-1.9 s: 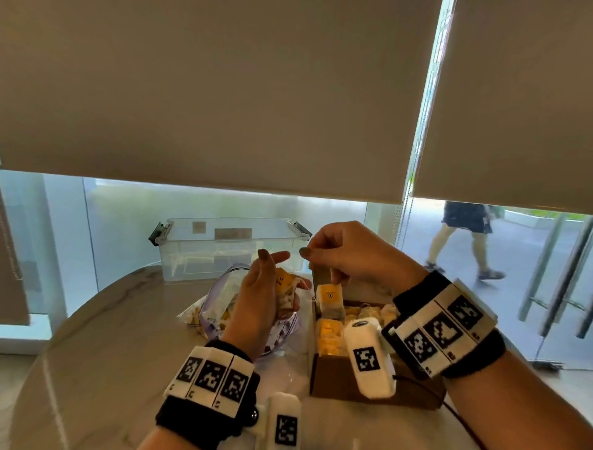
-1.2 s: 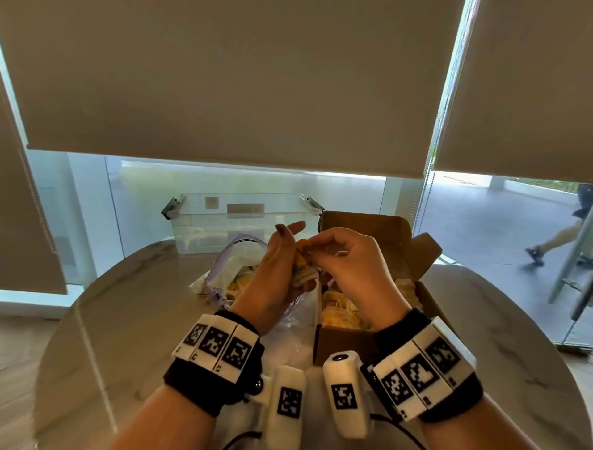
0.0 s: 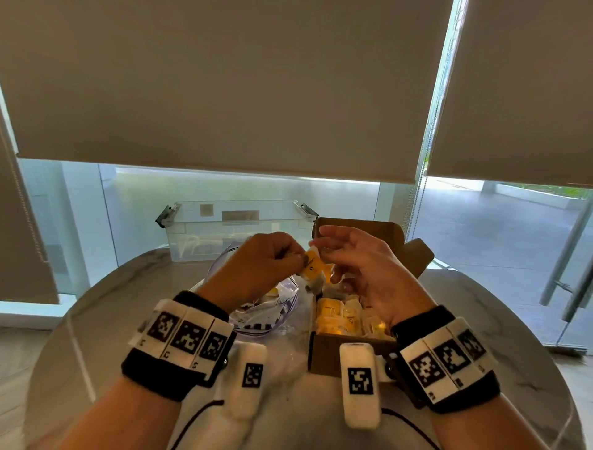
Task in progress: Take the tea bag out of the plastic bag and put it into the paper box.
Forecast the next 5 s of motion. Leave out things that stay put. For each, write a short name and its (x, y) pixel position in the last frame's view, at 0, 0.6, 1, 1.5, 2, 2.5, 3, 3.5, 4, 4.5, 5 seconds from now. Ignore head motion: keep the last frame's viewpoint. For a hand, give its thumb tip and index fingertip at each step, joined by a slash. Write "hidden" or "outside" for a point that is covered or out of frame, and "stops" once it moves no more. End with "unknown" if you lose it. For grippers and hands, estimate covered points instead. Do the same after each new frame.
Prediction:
tea bag with yellow tag: (314, 266) (336, 280) (340, 286) (333, 278) (336, 281) (328, 286) (328, 286) hidden hidden hidden hidden
tea bag with yellow tag: hidden hidden hidden hidden hidden (316, 262) (319, 253) (321, 248) (332, 277) stops
left hand: (305, 250)/(304, 259) (339, 274)/(330, 270) (336, 280)/(332, 276) (334, 273)/(330, 261) (333, 295)/(332, 288) (322, 259)/(331, 233) (306, 247)/(305, 230) (316, 244)/(332, 249) (329, 260)/(324, 266) (326, 291)/(326, 267) (328, 292)/(325, 258)
right hand: (319, 254)/(317, 233) (339, 315)/(345, 324) (340, 299)/(347, 300) (339, 300)/(331, 295) (345, 294)/(333, 290) (336, 256)/(331, 256) (330, 262)/(331, 240) (334, 263)/(321, 249) (329, 280)/(333, 278) (346, 292)/(346, 281) (347, 296)/(343, 278)

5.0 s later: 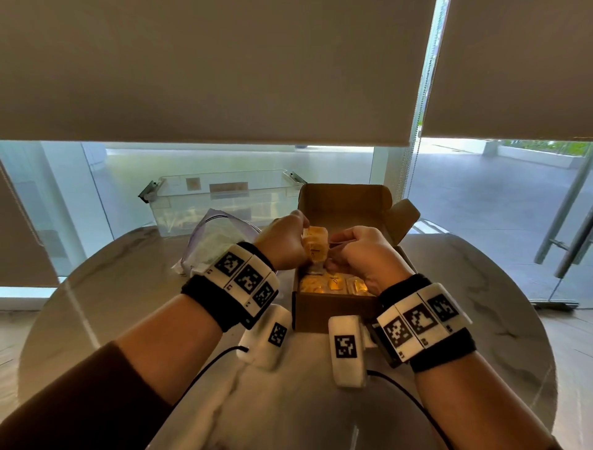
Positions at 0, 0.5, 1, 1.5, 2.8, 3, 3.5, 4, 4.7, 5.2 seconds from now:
tea bag with yellow tag: hidden hidden hidden hidden (227, 225) (262, 216) (318, 217) (311, 215) (307, 227) (321, 232)
left hand: (313, 256)/(309, 223) (215, 234)/(233, 223) (214, 272)/(210, 241) (206, 261)/(200, 236) (206, 206)/(227, 202) (284, 212)/(291, 198) (278, 217)/(289, 196) (283, 219)/(298, 213) (307, 227)/(311, 235) (302, 241)/(296, 241)
right hand: (331, 258)/(327, 242) (336, 238)/(329, 228) (209, 270)/(202, 265) (202, 271)/(205, 263) (251, 221)/(244, 219) (275, 224)/(266, 218) (308, 223)/(308, 198) (317, 205)/(309, 198) (314, 224)/(302, 205) (328, 235)/(327, 230)

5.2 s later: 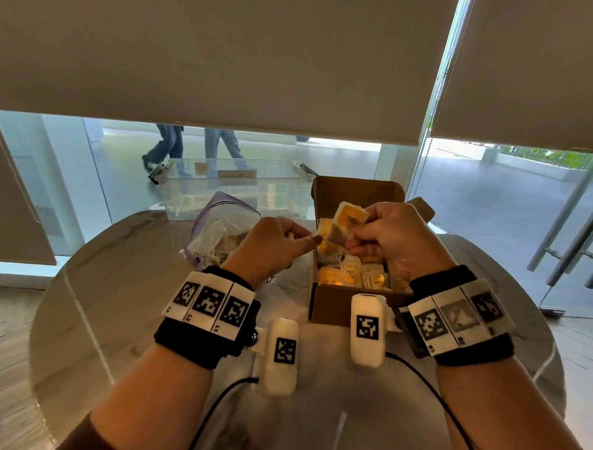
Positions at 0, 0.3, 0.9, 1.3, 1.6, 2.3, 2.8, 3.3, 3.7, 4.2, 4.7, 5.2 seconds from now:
tea bag with yellow tag: (346, 224) (330, 253) (329, 250) (329, 250) (329, 250) (329, 250) (329, 250) (329, 250) (329, 250) (329, 250) (329, 250) hidden
tea bag with yellow tag: hidden hidden (294, 241) (309, 220) (317, 213) (367, 204) (376, 199) (351, 210) (342, 212) (321, 213) (347, 224) (328, 254)
left hand: (322, 233)/(314, 232) (328, 256)/(316, 247) (296, 224)/(309, 208) (315, 230)/(308, 188) (324, 222)/(313, 176) (309, 212)/(303, 212) (308, 209)/(318, 193) (296, 188)/(309, 167) (310, 196)/(318, 178) (313, 201)/(315, 185) (311, 229)/(316, 223) (321, 266)/(317, 254)
right hand: (347, 227)/(348, 223) (330, 254)/(334, 252) (336, 231)/(342, 231) (319, 215)/(319, 218) (327, 218)/(329, 216) (362, 206)/(357, 187) (364, 196)/(353, 187) (370, 192)/(367, 177) (359, 190)/(362, 170) (334, 194)/(335, 176) (350, 222)/(351, 221) (321, 256)/(332, 248)

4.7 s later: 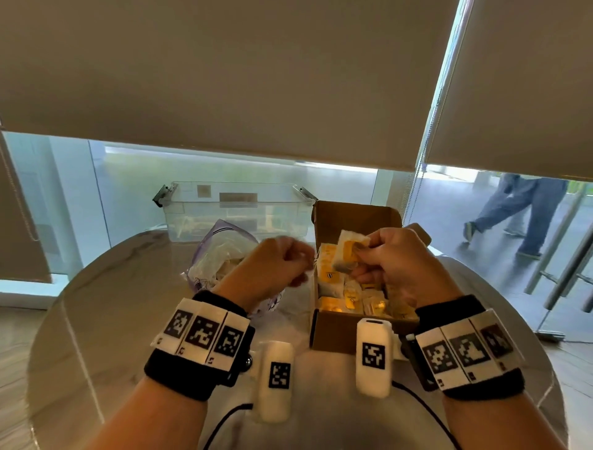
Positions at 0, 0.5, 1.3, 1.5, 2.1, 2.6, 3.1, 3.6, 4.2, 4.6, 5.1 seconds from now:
tea bag with yellow tag: (348, 251) (329, 280) hidden hidden hidden hidden hidden (332, 288) stops
tea bag with yellow tag: hidden hidden hidden hidden hidden (220, 275) (287, 211) (337, 217) (287, 244) (286, 243) (323, 227)
left hand: (313, 255)/(318, 250) (323, 292)/(318, 280) (198, 269)/(217, 250) (194, 269)/(217, 245) (189, 268)/(214, 239) (191, 269)/(213, 238) (296, 217)/(310, 232) (305, 231)/(316, 211) (287, 206)/(312, 229) (293, 209)/(303, 220) (278, 211)/(286, 213)
right hand: (351, 249)/(352, 248) (322, 281)/(333, 273) (223, 271)/(228, 276) (222, 290)/(227, 284) (221, 288)/(220, 288) (217, 258)/(214, 257) (304, 210)/(291, 199) (342, 214)/(336, 203) (293, 239)/(287, 210) (289, 237)/(291, 231) (336, 225)/(326, 208)

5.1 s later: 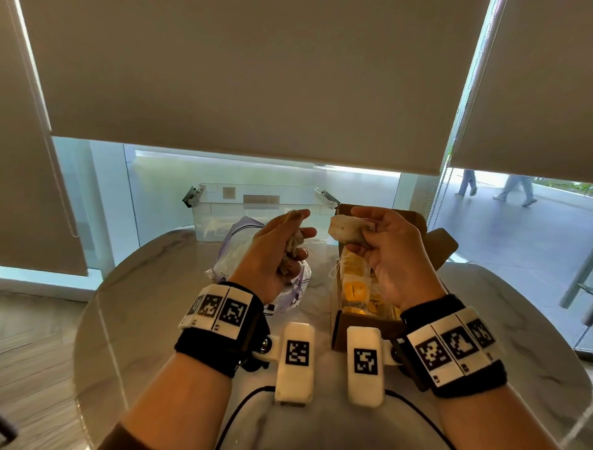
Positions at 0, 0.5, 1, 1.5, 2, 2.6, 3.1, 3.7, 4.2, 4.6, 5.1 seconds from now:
tea bag with yellow tag: (348, 229) (372, 217) (337, 234) (341, 246) (362, 295) (356, 295) (356, 296) (355, 297) (355, 297) hidden hidden
tea bag with yellow tag: hidden hidden hidden hidden hidden hidden (323, 254) (342, 239) (341, 231) (368, 274) (354, 290)
left hand: (304, 213)/(311, 215) (297, 206)/(305, 221) (328, 224)/(332, 226) (335, 229)/(333, 235) (351, 294)/(341, 285) (337, 236)/(337, 248) (319, 209)/(347, 226) (344, 242)/(345, 233) (337, 231)/(339, 240) (342, 257)/(338, 262) (320, 220)/(335, 252)
right hand: (361, 228)/(351, 211) (378, 217)/(377, 204) (340, 243)/(324, 223) (332, 241)/(337, 241) (359, 302)/(361, 292) (345, 283)/(355, 277) (322, 240)/(317, 225) (349, 226)/(363, 190) (345, 229)/(345, 222) (360, 266)/(367, 266) (343, 299)/(353, 284)

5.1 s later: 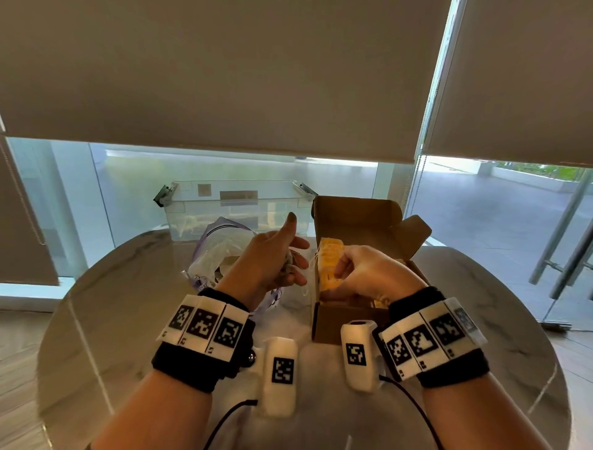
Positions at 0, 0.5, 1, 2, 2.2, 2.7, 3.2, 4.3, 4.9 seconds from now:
tea bag with yellow tag: (286, 264) (296, 261) (305, 249) (339, 234) (356, 226) (360, 245) (365, 251) (353, 249) (355, 248)
left hand: (293, 213)/(311, 244) (294, 215)/(317, 228) (292, 210)/(317, 218) (326, 270)/(321, 267) (329, 290)/(318, 271) (326, 290)/(318, 272) (328, 292)/(317, 271) (328, 289)/(317, 269) (302, 239)/(289, 202)
right hand: (321, 291)/(330, 275) (302, 243)/(300, 244) (303, 247)/(306, 237) (335, 232)/(336, 229) (357, 222)/(356, 218) (358, 239)/(359, 236) (363, 244)/(359, 245) (352, 264)/(353, 246) (320, 218)/(316, 216)

